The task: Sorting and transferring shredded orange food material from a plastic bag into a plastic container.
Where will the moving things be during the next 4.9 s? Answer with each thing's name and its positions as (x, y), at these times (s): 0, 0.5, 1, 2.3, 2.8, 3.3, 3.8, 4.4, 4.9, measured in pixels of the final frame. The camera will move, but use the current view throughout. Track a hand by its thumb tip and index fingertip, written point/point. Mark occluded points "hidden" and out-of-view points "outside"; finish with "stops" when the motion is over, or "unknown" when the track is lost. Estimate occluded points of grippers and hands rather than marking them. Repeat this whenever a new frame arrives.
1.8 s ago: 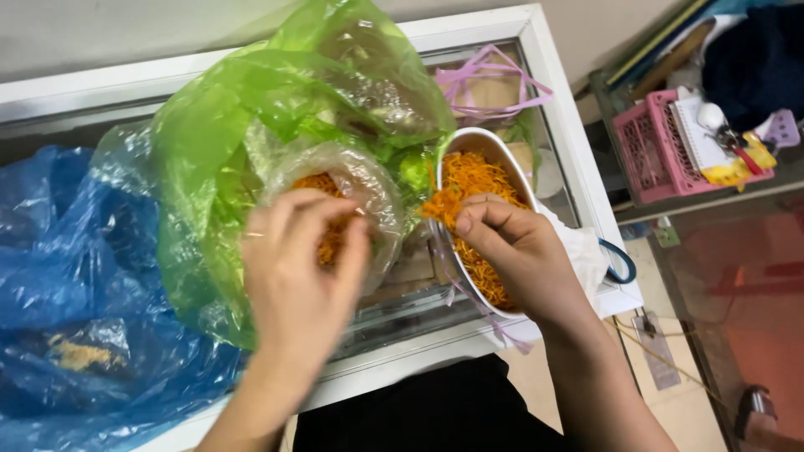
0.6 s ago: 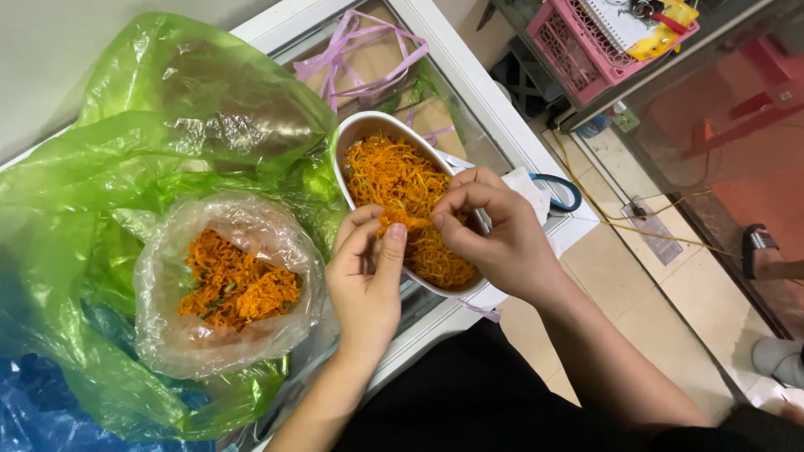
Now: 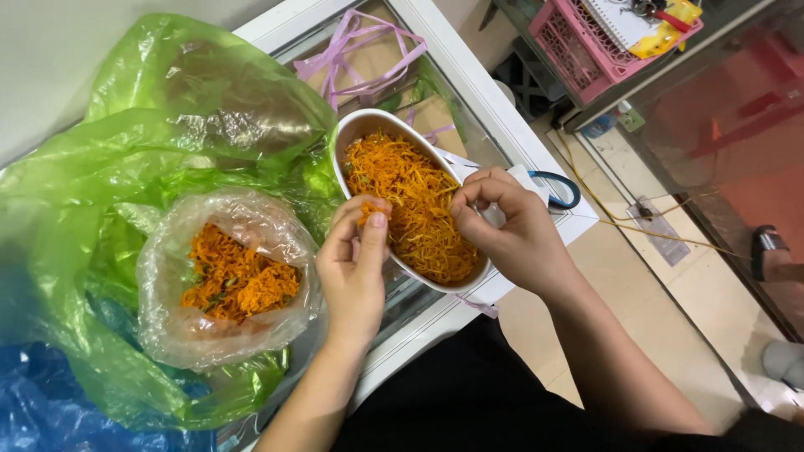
clump of orange shreds: (372, 213) (376, 233) hidden (424, 224) (415, 214) (410, 211) (413, 209) (419, 209) (417, 220)
left hand: (377, 220)/(387, 214) (385, 246)/(396, 231) (226, 294)/(193, 253) (419, 234)/(416, 231) (404, 225)/(402, 225) (396, 221)/(391, 223) (401, 224)/(393, 222) (395, 222)/(390, 222) (410, 231)/(405, 220)
right hand: (456, 211)/(460, 215) (451, 210)/(452, 214) (447, 215)/(446, 216) (463, 187)/(460, 194) (430, 214)/(430, 209) (446, 201)/(458, 198) (447, 207)/(449, 205) (449, 199)/(448, 199) (429, 229)/(435, 214)

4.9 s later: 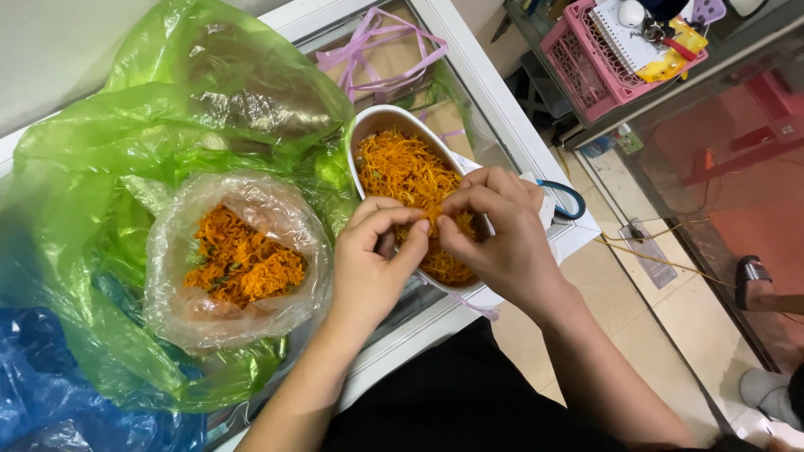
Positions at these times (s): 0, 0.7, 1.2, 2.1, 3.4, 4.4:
right hand: (444, 228)/(451, 214) (460, 214)/(465, 207) (439, 236)/(446, 226) (432, 243)/(436, 227) (431, 222)/(436, 217) (436, 228)/(444, 219)

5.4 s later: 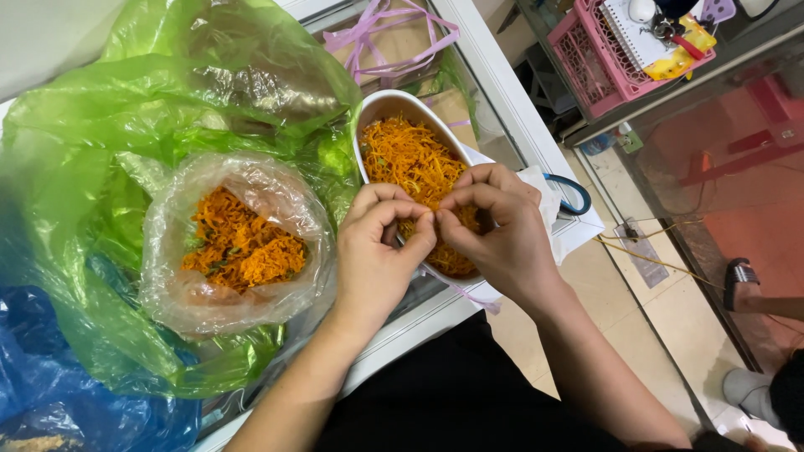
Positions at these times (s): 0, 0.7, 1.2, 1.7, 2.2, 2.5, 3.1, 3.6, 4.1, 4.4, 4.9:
right hand: (442, 217)/(450, 209) (459, 206)/(461, 202) (445, 219)/(450, 211) (459, 212)/(460, 209) (473, 197)/(476, 194) (465, 204)/(465, 206) (467, 208)/(467, 206) (458, 208)/(471, 200) (449, 216)/(451, 212) (446, 217)/(453, 207) (448, 225)/(454, 213)

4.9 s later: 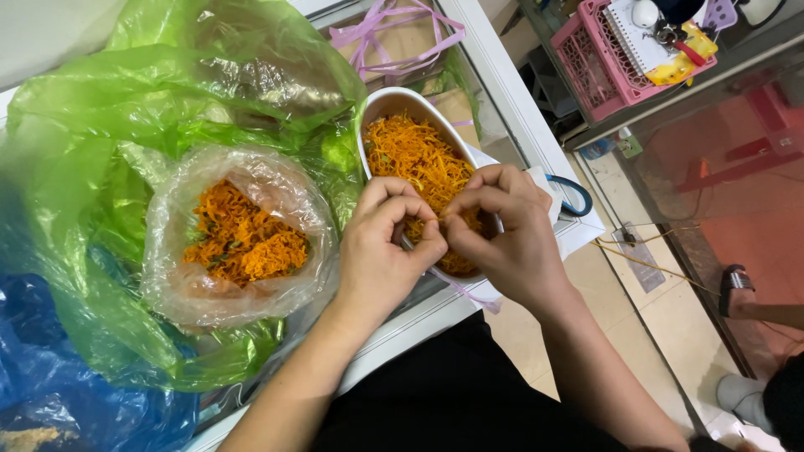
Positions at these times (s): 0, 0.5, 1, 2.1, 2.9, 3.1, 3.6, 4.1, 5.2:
clump of orange shreds: (441, 221) (426, 195) (432, 202) hidden hidden hidden hidden hidden hidden
pinch of orange shreds: hidden hidden hidden hidden (235, 232) (330, 188) (409, 198) (416, 203) (371, 210)
left hand: (434, 229)/(426, 220) (419, 203)/(410, 193) (423, 207)/(414, 203) (383, 214)/(360, 175) (374, 232)/(331, 184) (360, 213)/(362, 198) (398, 211)/(390, 203) (406, 216)/(395, 213) (379, 221)/(369, 212)
right hand: (451, 224)/(457, 211) (478, 194)/(489, 194) (457, 208)/(469, 195) (248, 251)/(245, 237) (260, 229)/(259, 215) (341, 187)/(342, 174) (431, 199)/(437, 192) (450, 191)/(456, 186) (484, 176)/(490, 173)

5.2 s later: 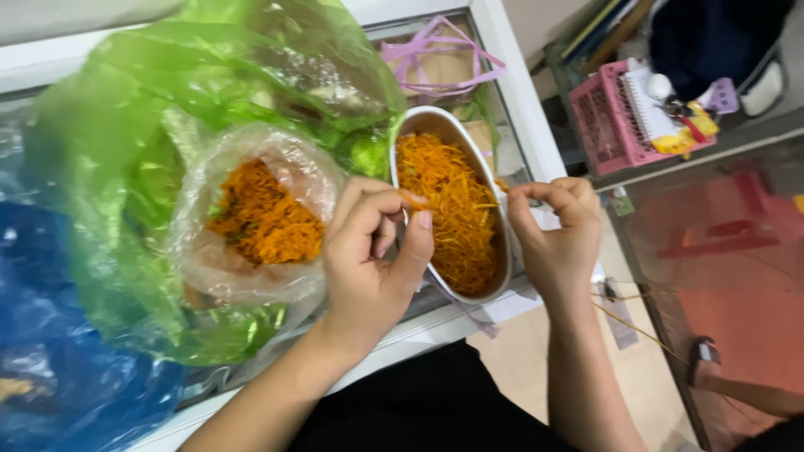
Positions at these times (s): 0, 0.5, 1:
left hand: (425, 217)/(416, 207) (295, 227)/(275, 203) (479, 214)/(471, 199)
right hand: (514, 196)/(520, 195) (512, 195)/(518, 191) (497, 201)/(505, 197)

